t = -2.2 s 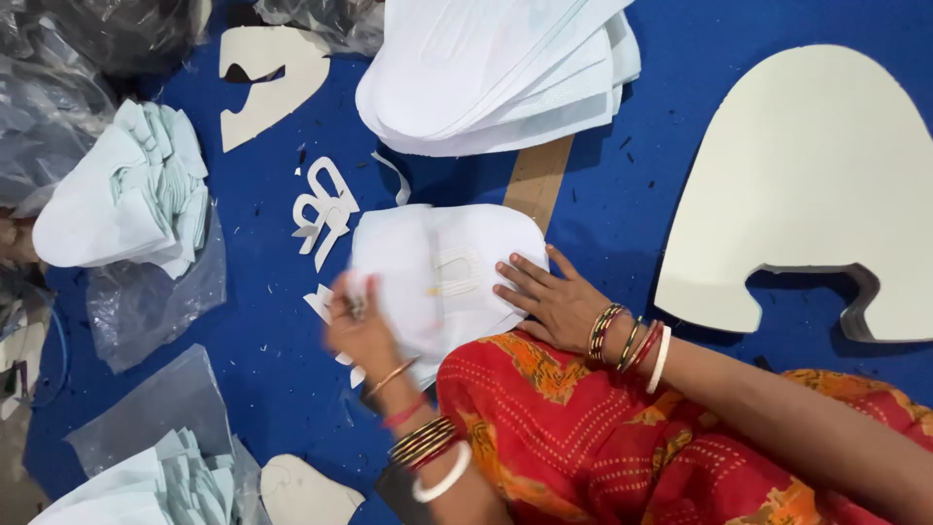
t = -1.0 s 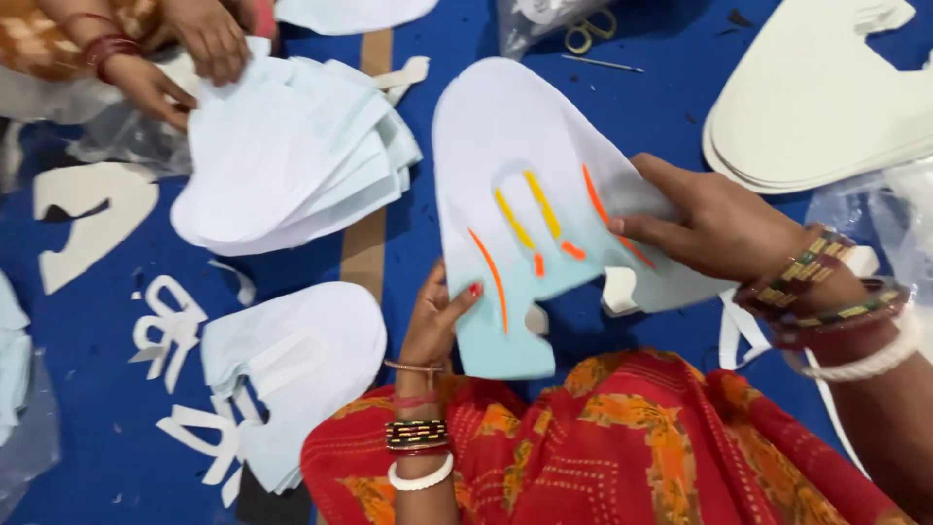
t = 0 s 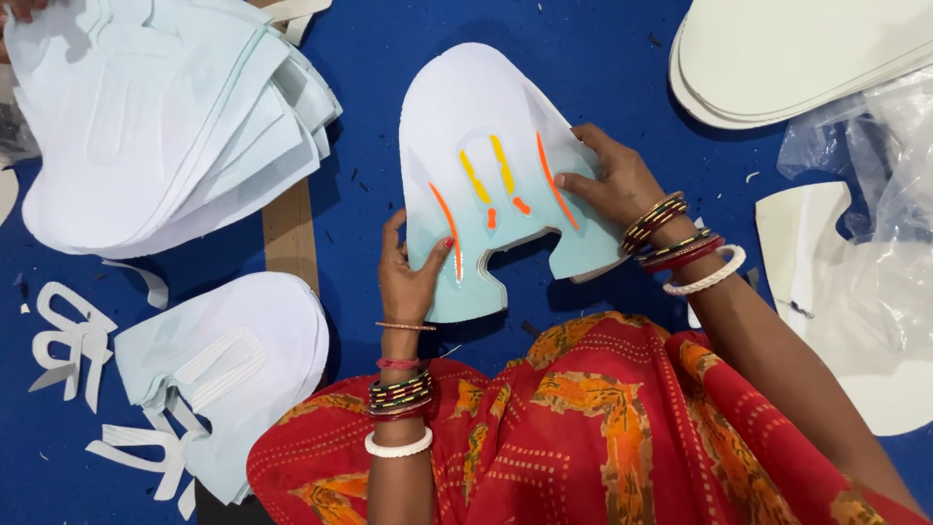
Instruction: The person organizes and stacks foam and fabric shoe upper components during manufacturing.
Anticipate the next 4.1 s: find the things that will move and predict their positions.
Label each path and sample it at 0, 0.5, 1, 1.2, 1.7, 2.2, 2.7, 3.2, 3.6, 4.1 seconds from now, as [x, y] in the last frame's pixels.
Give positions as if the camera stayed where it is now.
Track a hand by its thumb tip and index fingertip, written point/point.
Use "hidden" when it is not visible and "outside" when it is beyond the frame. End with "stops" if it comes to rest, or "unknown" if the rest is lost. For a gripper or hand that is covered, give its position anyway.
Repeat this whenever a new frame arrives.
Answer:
left hand: [452, 241]/[414, 209] [454, 240]/[415, 209] [457, 238]/[416, 208] [457, 238]/[417, 209] [458, 236]/[417, 207] [459, 236]/[418, 207] [461, 288]/[443, 259] [480, 245]/[472, 220] [534, 226]/[481, 170] [540, 231]/[481, 173]
right hand: [556, 181]/[570, 136] [557, 184]/[571, 133] [577, 230]/[582, 116] [586, 230]/[575, 119] [585, 225]/[561, 138] [540, 248]/[575, 171] [517, 207]/[523, 149] [516, 207]/[549, 137] [549, 187]/[589, 115] [466, 155]/[455, 97]

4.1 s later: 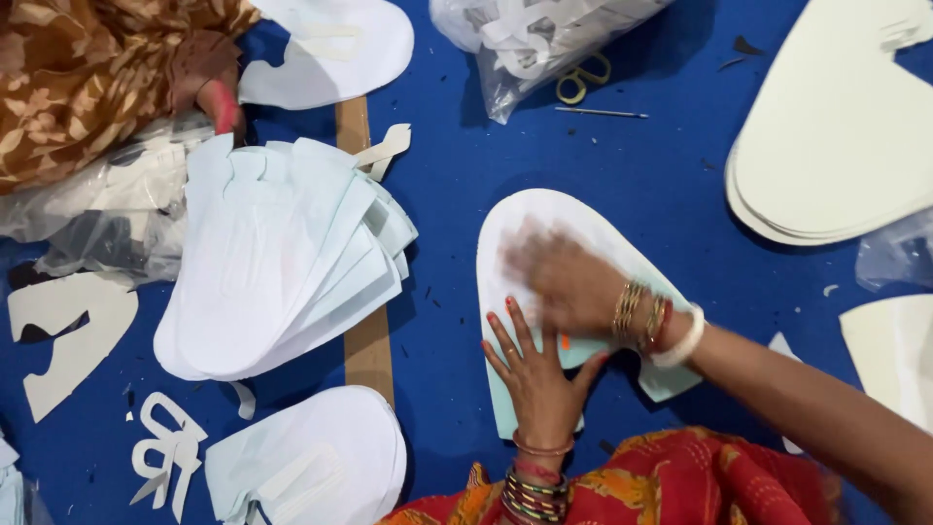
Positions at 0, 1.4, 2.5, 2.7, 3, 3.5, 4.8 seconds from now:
white and mint fabric shoe upper with orange stripes: [561, 292] [583, 311] [583, 311] [583, 311] hidden hidden hidden
cream foam shoe upper piece: [831, 124] [890, 118] [592, 309] [565, 303] [572, 293] [615, 283] [615, 283]
white and mint fabric shoe upper with orange stripes: [309, 464] [309, 464] [309, 464] [309, 464] [309, 464] [337, 483] outside
left hand: [605, 351]/[544, 297] [520, 353]/[470, 326] [508, 380]/[496, 336] [501, 364]/[453, 341] [562, 398]/[470, 366] [426, 442]/[408, 436] outside
right hand: [526, 275]/[514, 223] [778, 180]/[780, 177] [720, 328]/[730, 230] [629, 301]/[642, 273] [649, 298]/[670, 258] [492, 410]/[481, 392] outside/[336, 493]

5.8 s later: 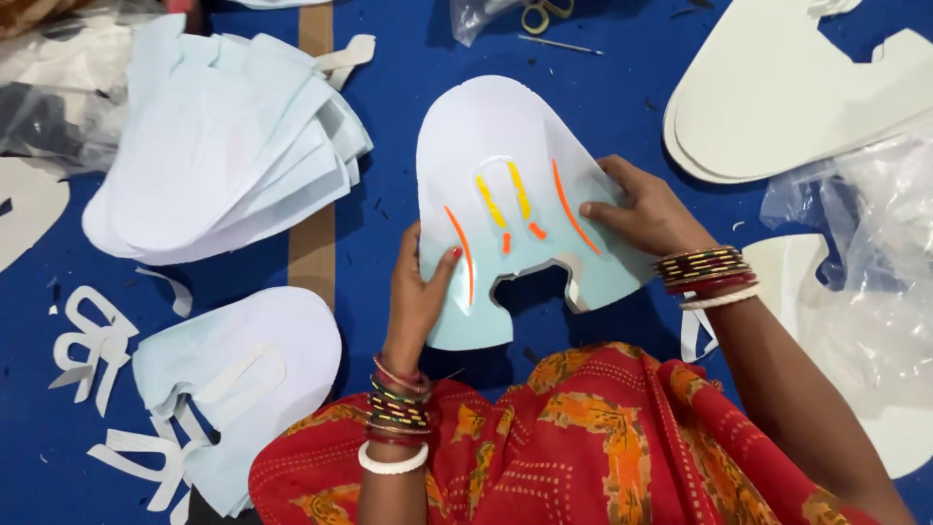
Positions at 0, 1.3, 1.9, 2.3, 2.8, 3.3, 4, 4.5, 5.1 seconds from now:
white and mint fabric shoe upper with orange stripes: [513, 207] [510, 201] [514, 202] [515, 200] [520, 204] [525, 212] [529, 200] [532, 211] [549, 214]
left hand: [458, 250]/[437, 221] [479, 255]/[438, 216] [472, 302]/[456, 273] [472, 300]/[458, 279] [478, 277]/[461, 257] [528, 244]/[457, 201] [540, 266]/[486, 208] [555, 268]/[474, 199] [557, 272]/[473, 197]
right hand: [580, 211]/[597, 168] [573, 217]/[588, 174] [604, 257]/[605, 203] [606, 260]/[607, 227] [583, 234]/[592, 197] [579, 211]/[611, 161] [454, 234]/[434, 206] [473, 159]/[480, 101] [694, 158]/[735, 123]

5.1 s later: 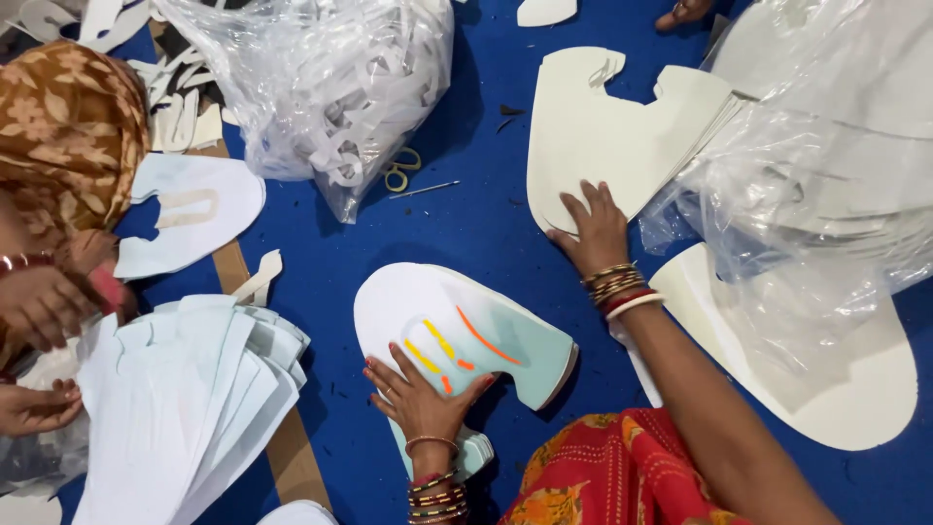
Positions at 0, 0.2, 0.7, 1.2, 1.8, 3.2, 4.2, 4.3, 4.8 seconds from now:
cream foam shoe upper piece: [609, 146] [615, 144] [550, 333] [423, 378] [300, 461] [300, 461] [300, 461] [300, 461] hidden
white and mint fabric shoe upper with orange stripes: [299, 515] [299, 515] [299, 515] [299, 515] outside outside [409, 469] [435, 394] [431, 345]
left hand: [489, 378]/[387, 347] [487, 380]/[386, 348] [497, 419]/[459, 367] [419, 435]/[385, 425] outside outside outside/[281, 486] [342, 520]/[342, 458] [406, 421]/[384, 405]
right hand: [551, 233]/[564, 195] [570, 217]/[577, 203] [641, 294]/[597, 233] [487, 335]/[491, 303] [383, 429]/[367, 407] outside [452, 431]/[428, 403] [474, 368]/[461, 331] [480, 330]/[475, 278]

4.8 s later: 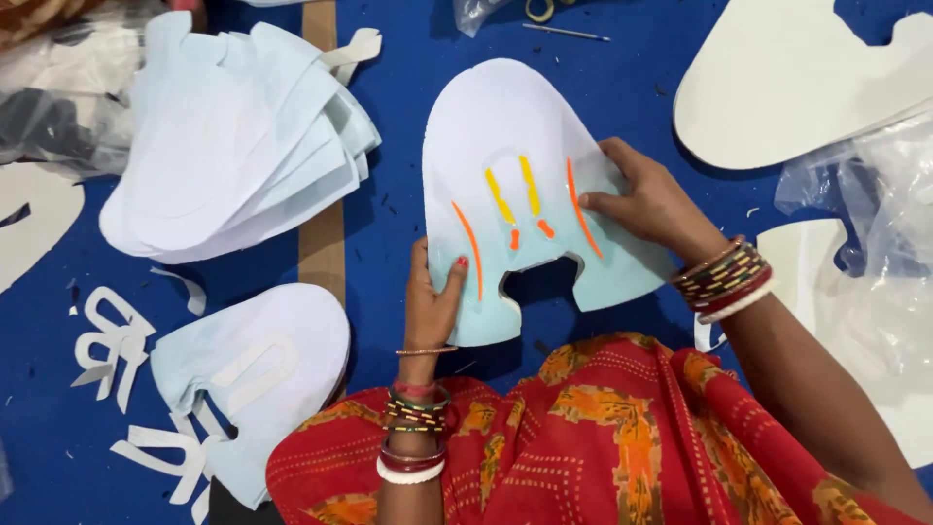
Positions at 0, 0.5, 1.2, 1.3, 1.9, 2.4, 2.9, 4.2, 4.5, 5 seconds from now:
left hand: [466, 259]/[447, 236] [481, 252]/[450, 233] [483, 251]/[453, 232] [483, 252]/[454, 235] [483, 253]/[435, 211] [487, 260]/[459, 236] [490, 294]/[472, 268] [567, 250]/[529, 200] [571, 250]/[531, 209] [571, 253]/[537, 201]
right hand: [582, 201]/[598, 145] [574, 198]/[587, 152] [577, 202]/[588, 149] [577, 203]/[590, 145] [611, 246]/[600, 219] [611, 250]/[604, 225] [614, 263]/[639, 227] [529, 138]/[527, 90] [493, 213]/[467, 171] [456, 127]/[458, 62]

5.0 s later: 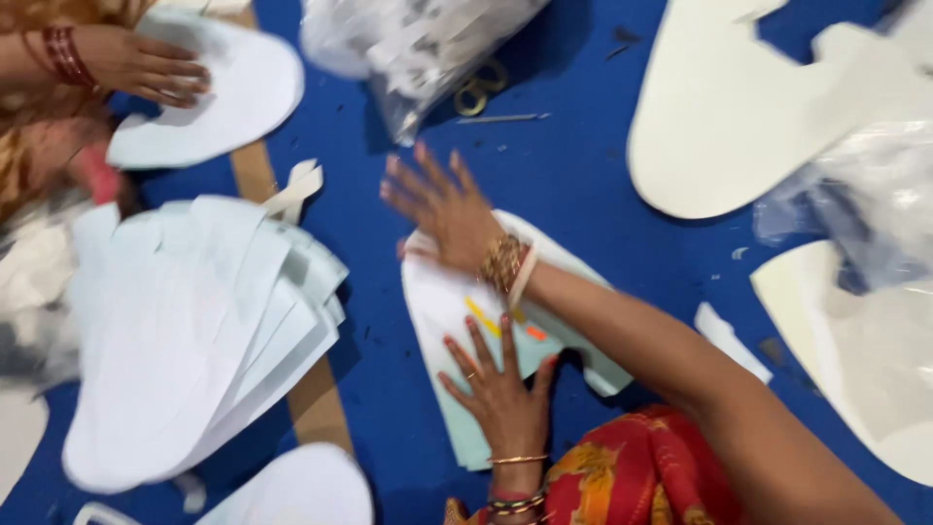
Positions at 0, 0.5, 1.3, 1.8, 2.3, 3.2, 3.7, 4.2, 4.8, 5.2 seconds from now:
white and mint fabric shoe upper with orange stripes: [496, 321] [501, 316] [539, 301] outside hidden hidden hidden hidden hidden hidden
stack of layered foam and fabric shoe uppers: hidden [511, 337] [554, 313] outside outside hidden hidden hidden hidden hidden
cream foam shoe upper piece: [736, 109] [736, 109] [736, 109] [736, 109] [736, 109] [736, 109] [738, 95] [676, 222] [511, 290] [528, 269]
right hand: [402, 257]/[388, 193] [601, 219]/[621, 179] [606, 320]/[581, 273] outside outside [744, 151]/[733, 119] [687, 195]/[684, 175] [756, 198]/[735, 173] [530, 316]/[521, 261] [511, 311]/[510, 270]

